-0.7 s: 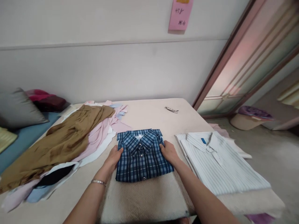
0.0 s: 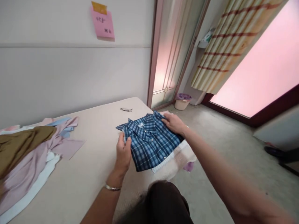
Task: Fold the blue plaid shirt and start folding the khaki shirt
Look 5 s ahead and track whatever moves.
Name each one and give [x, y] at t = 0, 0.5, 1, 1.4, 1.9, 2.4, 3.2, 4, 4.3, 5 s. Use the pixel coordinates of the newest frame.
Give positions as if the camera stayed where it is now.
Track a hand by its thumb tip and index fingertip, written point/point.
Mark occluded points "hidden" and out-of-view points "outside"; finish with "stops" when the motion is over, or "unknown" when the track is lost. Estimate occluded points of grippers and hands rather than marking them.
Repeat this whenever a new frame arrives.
blue plaid shirt: [150, 141] [161, 141] [159, 141] [161, 139] [164, 139] [164, 139] [167, 143] [80, 186] stops
left hand: [131, 138]/[130, 133] [143, 142]/[140, 137] unknown
right hand: [162, 120]/[163, 121] [171, 128]/[172, 129] [170, 127]/[171, 127] [169, 128]/[170, 128] [155, 125]/[157, 119] [152, 127]/[155, 120] [164, 134]/[168, 129] [101, 165]/[107, 171] [100, 165]/[106, 172] [99, 169]/[106, 173]

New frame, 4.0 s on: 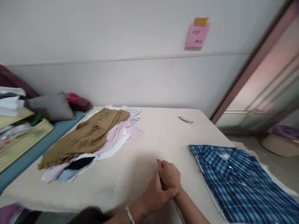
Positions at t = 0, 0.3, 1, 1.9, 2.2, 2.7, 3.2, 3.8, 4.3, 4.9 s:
khaki shirt: [89, 134] [89, 134] [89, 134] [89, 134] [89, 134] [88, 131] [118, 146] [122, 147] [130, 141] [130, 147]
left hand: [178, 191]/[169, 168] [177, 198]/[169, 174] [175, 192]/[170, 191] [154, 175]/[157, 175] [94, 143]/[92, 140] [88, 144]/[89, 142] [147, 175]/[150, 176] [94, 159]/[102, 152] [102, 146]/[99, 152] [107, 153]/[103, 159]
right hand: [159, 159]/[160, 169] [158, 159]/[160, 169] [156, 162]/[159, 170] [156, 162]/[160, 173] [152, 167]/[158, 177] [152, 167]/[158, 176] [156, 158]/[156, 171] [159, 158]/[162, 165] [177, 154]/[177, 159] [160, 177]/[159, 174]

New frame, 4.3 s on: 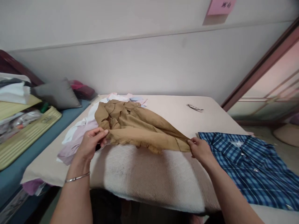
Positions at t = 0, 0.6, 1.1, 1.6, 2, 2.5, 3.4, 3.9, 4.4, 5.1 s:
khaki shirt: [138, 128] [137, 133] [135, 129] [134, 129] [134, 129] [134, 130] [135, 133] hidden outside [176, 79]
left hand: [110, 132]/[107, 138] [115, 139]/[111, 145] [111, 131]/[110, 132] [116, 134]/[114, 136] [117, 136]/[118, 133] [120, 141]/[120, 137] [119, 147]/[121, 148] unknown
right hand: [186, 141]/[186, 146] [168, 162]/[167, 159] [169, 151]/[166, 153] [169, 148]/[175, 154] [170, 144]/[174, 153] [169, 159]/[172, 158] [177, 168]/[176, 168] unknown

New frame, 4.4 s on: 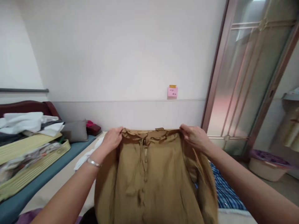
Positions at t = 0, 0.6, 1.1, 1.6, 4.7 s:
khaki shirt: [154, 177] [149, 128] [152, 157] [150, 164] [143, 168]
left hand: [119, 131]/[124, 133] [127, 130]/[132, 127] [127, 172]/[131, 174] [121, 182]/[123, 185] [150, 187]/[146, 187]
right hand: [183, 128]/[182, 131] [180, 133]/[179, 135] [174, 181]/[173, 185] [172, 201]/[173, 205] [161, 146]/[162, 146]

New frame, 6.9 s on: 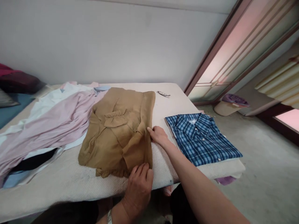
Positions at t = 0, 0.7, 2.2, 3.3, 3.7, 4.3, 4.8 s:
khaki shirt: [121, 131] [120, 131] [121, 130] [121, 135] [118, 135] [115, 130] [119, 133]
left hand: [145, 176]/[151, 175] [156, 185]/[153, 161] [163, 141]/[151, 127] [165, 145]/[155, 130] [163, 142]/[155, 129] [161, 141]/[152, 127] [163, 142]/[153, 127]
right hand: [148, 129]/[151, 134] [142, 131]/[145, 121] [156, 95]/[158, 97] [143, 101]/[148, 100] [121, 121]/[118, 120] [112, 74]/[115, 77] [141, 105]/[145, 100]

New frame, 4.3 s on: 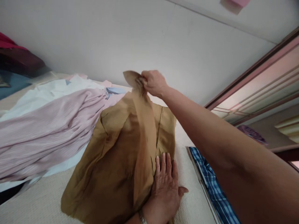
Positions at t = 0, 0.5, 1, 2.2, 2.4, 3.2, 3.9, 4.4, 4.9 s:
khaki shirt: [126, 156] [125, 154] [124, 153] [124, 155] [125, 156] [125, 156] [130, 160] [131, 161] [127, 158]
left hand: [188, 187]/[176, 160] [189, 188]/[176, 160] [189, 188]/[173, 161] [186, 179]/[180, 163] [184, 184]/[176, 160] [183, 185]/[172, 162] [149, 215]/[146, 197] outside unknown
right hand: [139, 78]/[140, 81] [159, 122]/[164, 116] [157, 119]/[164, 114] [120, 128]/[123, 122] unknown

